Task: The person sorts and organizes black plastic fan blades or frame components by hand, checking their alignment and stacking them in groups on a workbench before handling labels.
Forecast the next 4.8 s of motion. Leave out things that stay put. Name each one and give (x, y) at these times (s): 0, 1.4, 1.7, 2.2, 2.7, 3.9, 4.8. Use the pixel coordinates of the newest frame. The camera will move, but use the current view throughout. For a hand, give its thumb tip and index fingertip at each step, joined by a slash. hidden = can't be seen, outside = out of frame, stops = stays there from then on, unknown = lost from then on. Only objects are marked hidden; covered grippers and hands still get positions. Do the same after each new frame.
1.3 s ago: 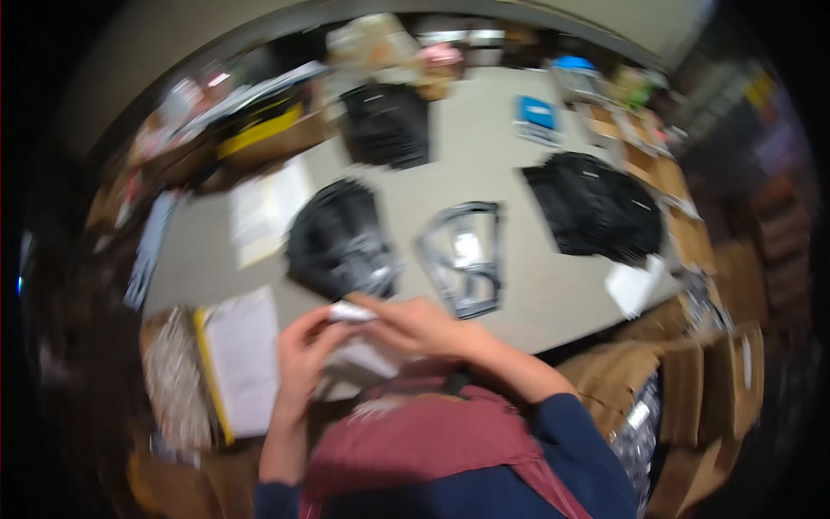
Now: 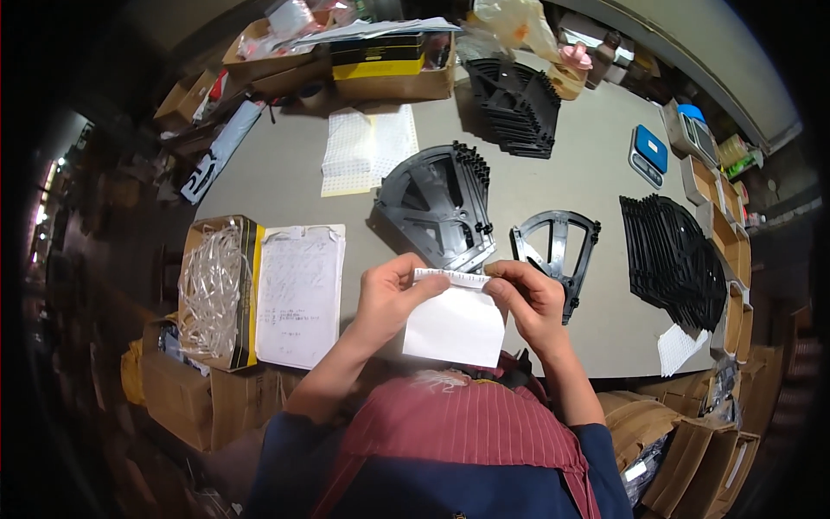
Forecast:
small white sticker sheet: (454, 318) (386, 302) (389, 307) (387, 308) (387, 301) (384, 304) (401, 297)
black fan-shaped plastic frame: (434, 208) (434, 208) (437, 209) (524, 218) (552, 265) hidden hidden
black fan-shaped plastic frame: hidden hidden hidden (444, 213) (444, 213) (540, 253) (545, 266)
left hand: (442, 280)/(437, 284) (375, 278)/(376, 278) (379, 282)/(378, 283) (377, 282)/(377, 282) (377, 277)/(378, 277) (375, 278)/(375, 278) (387, 269)/(388, 267)
right hand: (492, 288)/(490, 272) (439, 187)/(442, 186) (436, 192)/(461, 192) (521, 222)/(543, 230) (523, 228)/(536, 226) (533, 240)/(553, 246) (547, 270)/(564, 265)

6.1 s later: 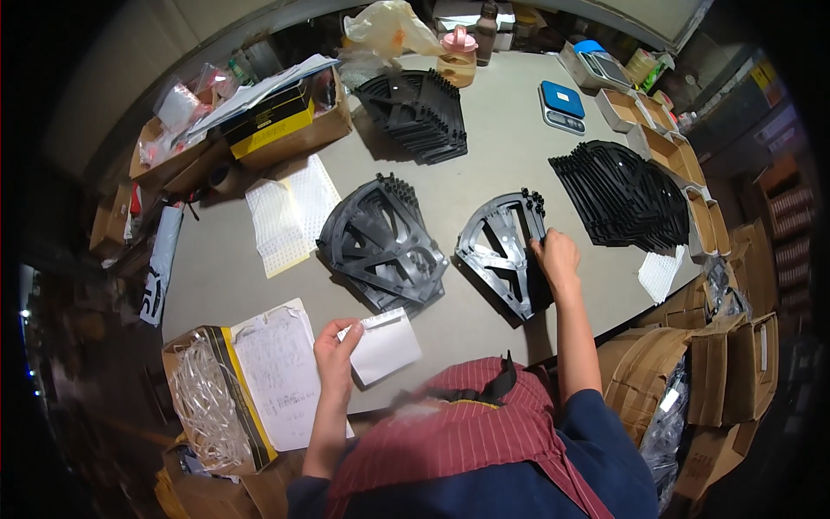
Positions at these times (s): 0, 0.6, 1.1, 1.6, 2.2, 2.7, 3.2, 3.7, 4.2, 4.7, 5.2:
small white sticker sheet: (383, 346) (387, 345) (397, 340) (393, 347) (398, 348) (401, 348) (398, 352) (406, 338) (397, 331) (381, 344) (375, 348)
black fan-shaped plastic frame: (380, 244) (380, 244) (380, 244) (380, 244) (380, 244) (380, 244) (380, 244) (380, 244) (380, 244) (385, 247) (500, 236)
left hand: (358, 327)/(358, 323) (363, 325)/(364, 322) (380, 319)/(381, 315) (373, 325)/(374, 322) (376, 325)/(378, 322) (377, 326)/(377, 323) (376, 330)/(377, 328) (403, 320)/(401, 314) (372, 312)/(378, 305) (358, 330)/(362, 326) (349, 333)/(353, 328)
right hand: (536, 242)/(550, 241) (533, 245)/(546, 246) (530, 250)/(549, 250) (533, 250)/(552, 253) (525, 248)/(534, 252) (518, 248)/(539, 250) (526, 243)/(550, 243) (423, 319)/(416, 303) (394, 285)/(385, 283) (380, 224)/(396, 211) (488, 226)/(514, 231)

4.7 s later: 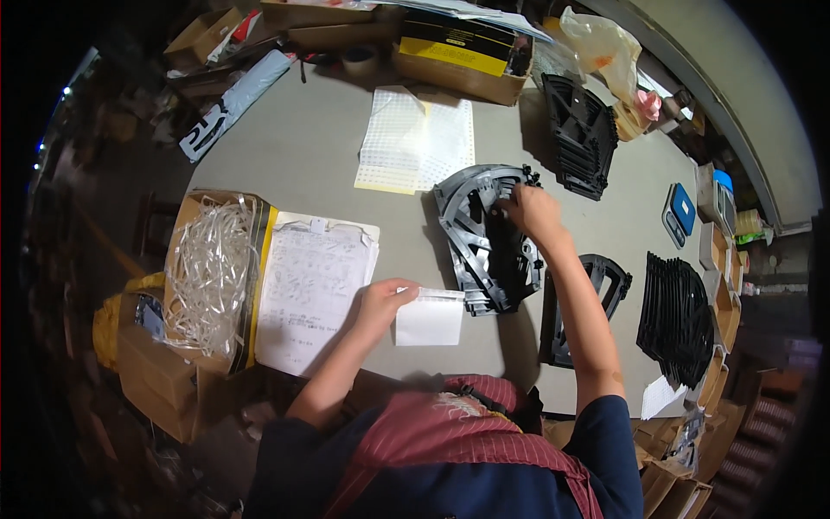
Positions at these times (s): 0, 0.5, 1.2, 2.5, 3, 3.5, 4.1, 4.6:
small white sticker sheet: (429, 318) (422, 319) (420, 316) (414, 318) (412, 320) (414, 322) (417, 313) (423, 313)
black fan-shaped plastic frame: (488, 234) (587, 293) (594, 307) hidden hidden hidden hidden hidden
black fan-shaped plastic frame: hidden (482, 231) (482, 231) (578, 298) (576, 300) (579, 300) (572, 293) (574, 299)
left hand: (417, 293)/(420, 290) (407, 292)/(412, 288) (400, 290)/(403, 282) (395, 289)/(399, 286) (390, 293)/(395, 289) (394, 293)/(397, 289) (394, 287)/(397, 282) (401, 288)/(403, 283)
right hand: (496, 210)/(516, 208) (583, 278)/(596, 294) (492, 208)/(491, 198) (582, 305)/(594, 313) (589, 299)/(602, 308) (601, 311)/(612, 314) (589, 306)/(598, 316) (592, 309)/(606, 324)

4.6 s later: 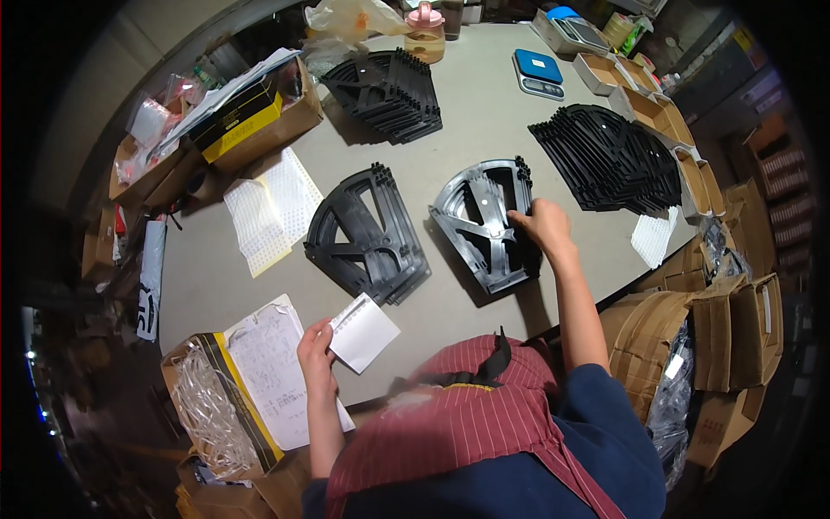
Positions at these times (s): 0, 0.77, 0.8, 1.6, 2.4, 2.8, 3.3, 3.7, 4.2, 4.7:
small white sticker sheet: (362, 332) (364, 316) (363, 315) (369, 331) (371, 326) (370, 327) (372, 327) (372, 328) (370, 325) (373, 320)
black fan-shaped plastic frame: (362, 235) (362, 235) (362, 235) (362, 235) (363, 236) (491, 218) (484, 210) (484, 210) hidden hidden
black fan-shaped plastic frame: hidden hidden hidden hidden hidden (370, 238) (370, 238) (367, 230) (485, 220) (463, 216)
left hand: (327, 327)/(331, 321) (341, 321)/(335, 308) (341, 321)/(335, 310) (339, 310)/(346, 312) (337, 317)/(345, 319) (335, 316)/(342, 319) (335, 316)/(341, 319) (338, 315)/(344, 318) (334, 312)/(341, 312) (350, 301)/(359, 295)
right hand: (508, 216)/(535, 219) (427, 243)/(436, 223) (415, 256)/(419, 238) (363, 305)/(346, 301) (362, 229)/(386, 217) (482, 208)/(508, 204) (362, 214)/(358, 207) (359, 227)/(382, 215) (476, 212)/(498, 205) (366, 292)/(352, 284)

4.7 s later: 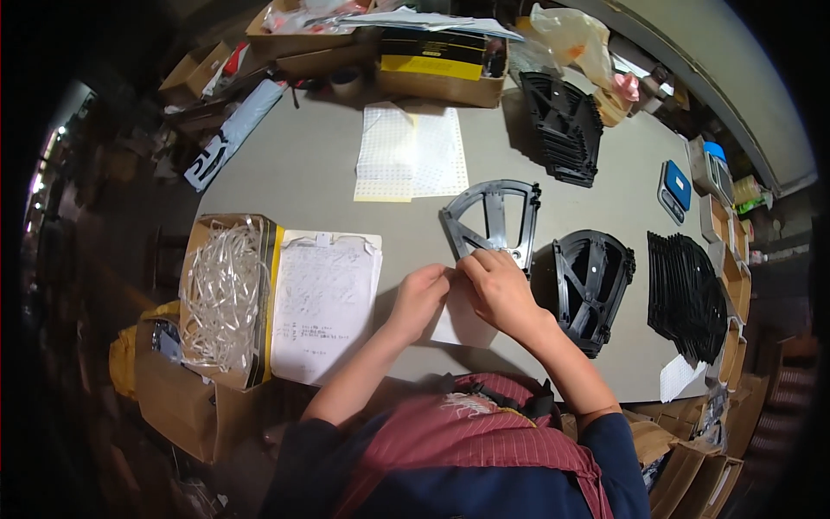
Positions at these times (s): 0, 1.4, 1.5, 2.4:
small white sticker sheet: (462, 315) (380, 224) stops
black fan-shaped plastic frame: (493, 234) (484, 244) (479, 244) (454, 262)
left hand: (445, 284)/(456, 284) (459, 262)/(448, 262) (456, 265)/(445, 267) (427, 289)/(415, 279)
right hand: (473, 288)/(468, 274) (506, 220)/(508, 211) (502, 222)/(503, 211) (490, 262)/(507, 234)

